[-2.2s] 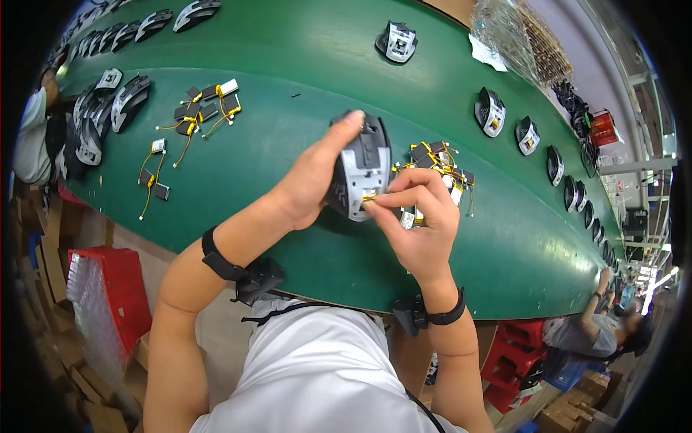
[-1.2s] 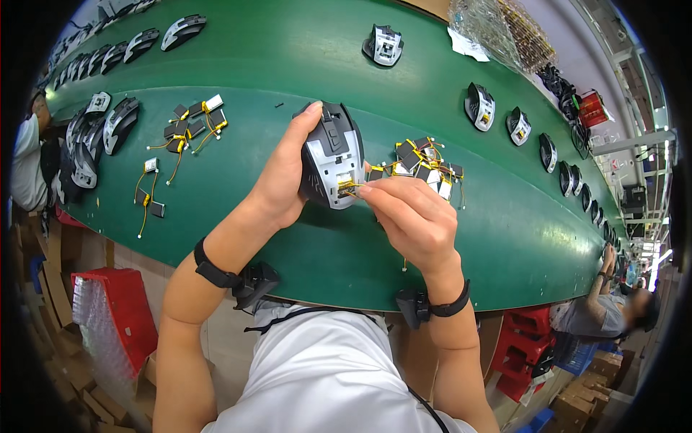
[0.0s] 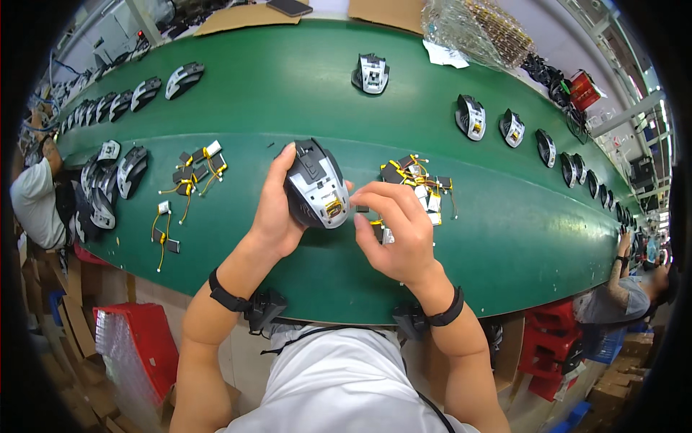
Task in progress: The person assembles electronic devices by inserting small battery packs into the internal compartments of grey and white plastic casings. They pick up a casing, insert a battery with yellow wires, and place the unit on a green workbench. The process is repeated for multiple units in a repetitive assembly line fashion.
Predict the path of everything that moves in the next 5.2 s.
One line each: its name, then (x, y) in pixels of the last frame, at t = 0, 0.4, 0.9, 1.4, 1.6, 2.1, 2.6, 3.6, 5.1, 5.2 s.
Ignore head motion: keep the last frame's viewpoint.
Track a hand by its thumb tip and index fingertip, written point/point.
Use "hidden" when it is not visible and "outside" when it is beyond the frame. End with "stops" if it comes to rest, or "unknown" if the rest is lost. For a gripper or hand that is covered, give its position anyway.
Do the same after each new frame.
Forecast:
grey and black mouse casing: (317, 184) (378, 94) (415, 106) (441, 105) stops
grey and black mouse casing: (371, 74) (371, 74) (371, 74) (370, 69) (368, 71) (347, 85) (319, 154) (312, 185) (315, 164) (318, 166)
small battery with yellow wires: (333, 206) (385, 106) (420, 114) (440, 112) stops
small battery with yellow wires: hidden hidden hidden hidden hidden (394, 161) (363, 197) (380, 204) (392, 163) (392, 162)
left hand: (290, 145)/(330, 159) (356, 73)/(356, 81) (392, 84)/(384, 82) (397, 72)/(375, 54) (393, 76)/(359, 60) (371, 93)/(361, 84) (319, 167)/(322, 131) (344, 211)/(338, 158) (315, 158)/(325, 143) (318, 161)/(328, 146)
right hand: (363, 215)/(363, 202) (431, 176)/(434, 164) (414, 166)/(423, 162) (400, 156)/(411, 159) (395, 150)/(408, 155) (401, 143)/(400, 142) (377, 191)/(378, 188) (357, 196)/(370, 202) (384, 171)/(387, 156) (384, 172)/(384, 155)

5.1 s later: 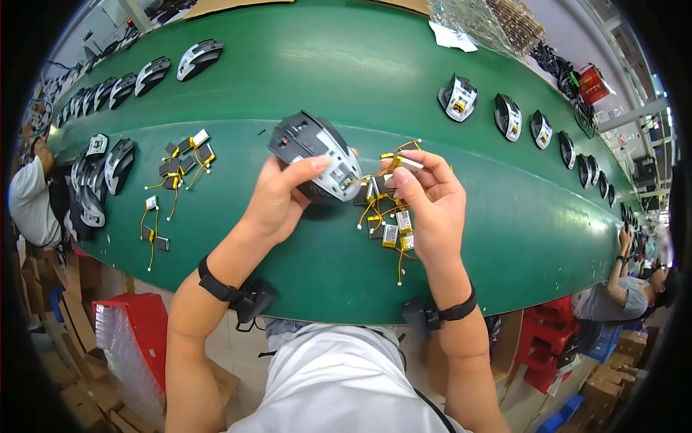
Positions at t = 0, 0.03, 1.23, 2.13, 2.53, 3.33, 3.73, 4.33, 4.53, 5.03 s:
grey and black mouse casing: (316, 157) (318, 159) (311, 170) (314, 172) (302, 168) (301, 164) (304, 168) (320, 178) (311, 161) (314, 168)
small battery with yellow wires: (408, 162) (407, 161) (334, 209) (337, 194) (328, 182) (325, 177) (326, 188) (335, 197) (322, 174) (319, 179)
left hand: (317, 155)/(329, 137) (321, 159)/(332, 140) (321, 152)/(337, 154) (317, 147)/(338, 157) (300, 138)/(330, 151) (295, 137)/(322, 150) (302, 140)/(330, 155) (315, 149)/(331, 157) (302, 132)/(325, 144) (298, 135)/(322, 147)
right hand: (398, 172)/(402, 154) (398, 172)/(398, 153) (347, 221)/(350, 203) (349, 211)/(354, 205) (350, 212)/(339, 191) (358, 218)/(331, 188) (361, 214)/(338, 200) (358, 216)/(345, 202) (372, 193)/(361, 181) (348, 210)/(333, 192)

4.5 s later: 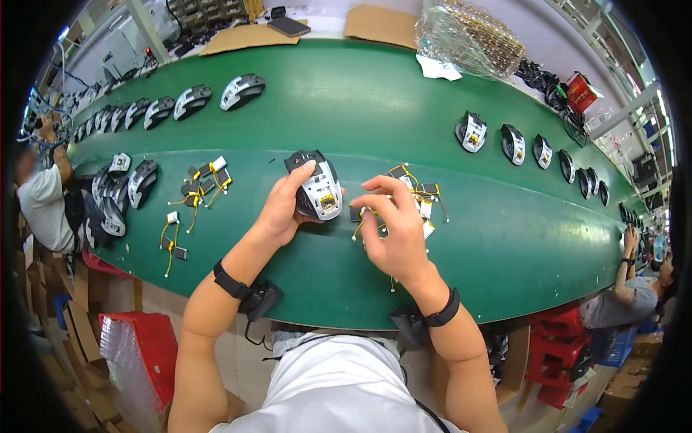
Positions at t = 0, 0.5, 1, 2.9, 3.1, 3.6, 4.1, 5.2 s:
grey and black mouse casing: (316, 185) (316, 190) (315, 197) (342, 115) stops
grey and black mouse casing: (242, 91) (242, 91) (242, 91) (242, 91) (265, 86) (263, 126) (246, 184) (253, 192)
small battery with yellow wires: (328, 200) (325, 203) (326, 210) (340, 124) stops
left hand: (309, 163)/(329, 174) (306, 165)/(327, 176) (309, 172)/(328, 183) (325, 89)/(303, 71) (283, 94)/(251, 75) (308, 90)/(325, 104) (270, 148)/(289, 148) (286, 165)/(318, 156)
right hand: (369, 214)/(359, 203) (349, 230)/(335, 213) (350, 234)/(331, 214) (400, 167)/(408, 158) (386, 167)/(393, 161) (379, 188)/(374, 176) (370, 173)/(378, 170) (333, 210)/(336, 205)

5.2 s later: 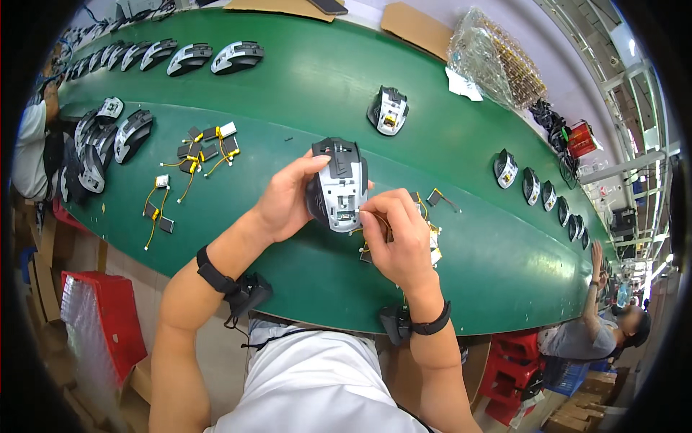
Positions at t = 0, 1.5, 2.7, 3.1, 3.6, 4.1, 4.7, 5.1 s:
grey and black mouse casing: (338, 184) (327, 191) (323, 194) (320, 179) (321, 186) (323, 186) (321, 182) (315, 181)
small battery with yellow wires: (386, 233) (368, 241) hidden (365, 245) (345, 253) (348, 254) (361, 205) (332, 212)
left hand: (320, 151)/(354, 149) (327, 154)/(352, 161) (317, 160)/(342, 169) (298, 146)/(337, 139) (316, 213)/(321, 123) (314, 204)/(323, 129) (298, 150)/(335, 147) (296, 146)/(333, 149)
right hand: (364, 212)/(370, 209) (342, 226)/(347, 221) (320, 242)/(336, 233) (331, 233)/(347, 212) (340, 230)/(323, 226) (337, 234)/(318, 228) (364, 208)/(362, 186) (332, 227)/(339, 192)

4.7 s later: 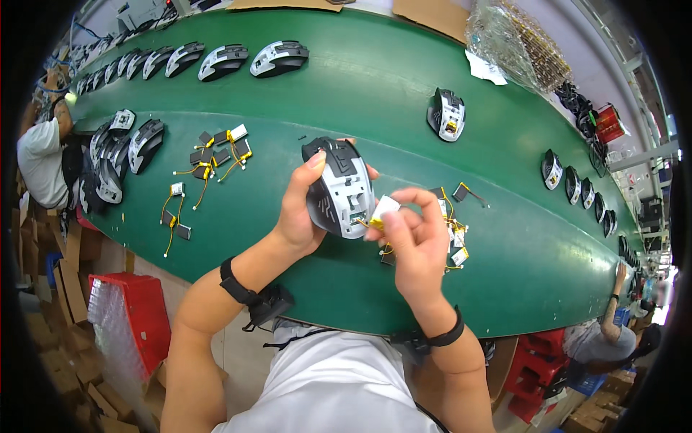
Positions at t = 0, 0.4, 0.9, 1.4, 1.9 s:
small battery with yellow wires: (384, 212) (353, 220) (361, 220) (357, 209) (346, 194)
left hand: (312, 153)/(355, 145) (310, 148)/(353, 147) (335, 163)/(364, 163) (318, 150)/(353, 152) (301, 147)/(340, 152)
right hand: (387, 216)/(385, 191) (354, 235)/(359, 199) (363, 228)/(375, 217) (361, 227)/(371, 219) (361, 232)/(355, 209)

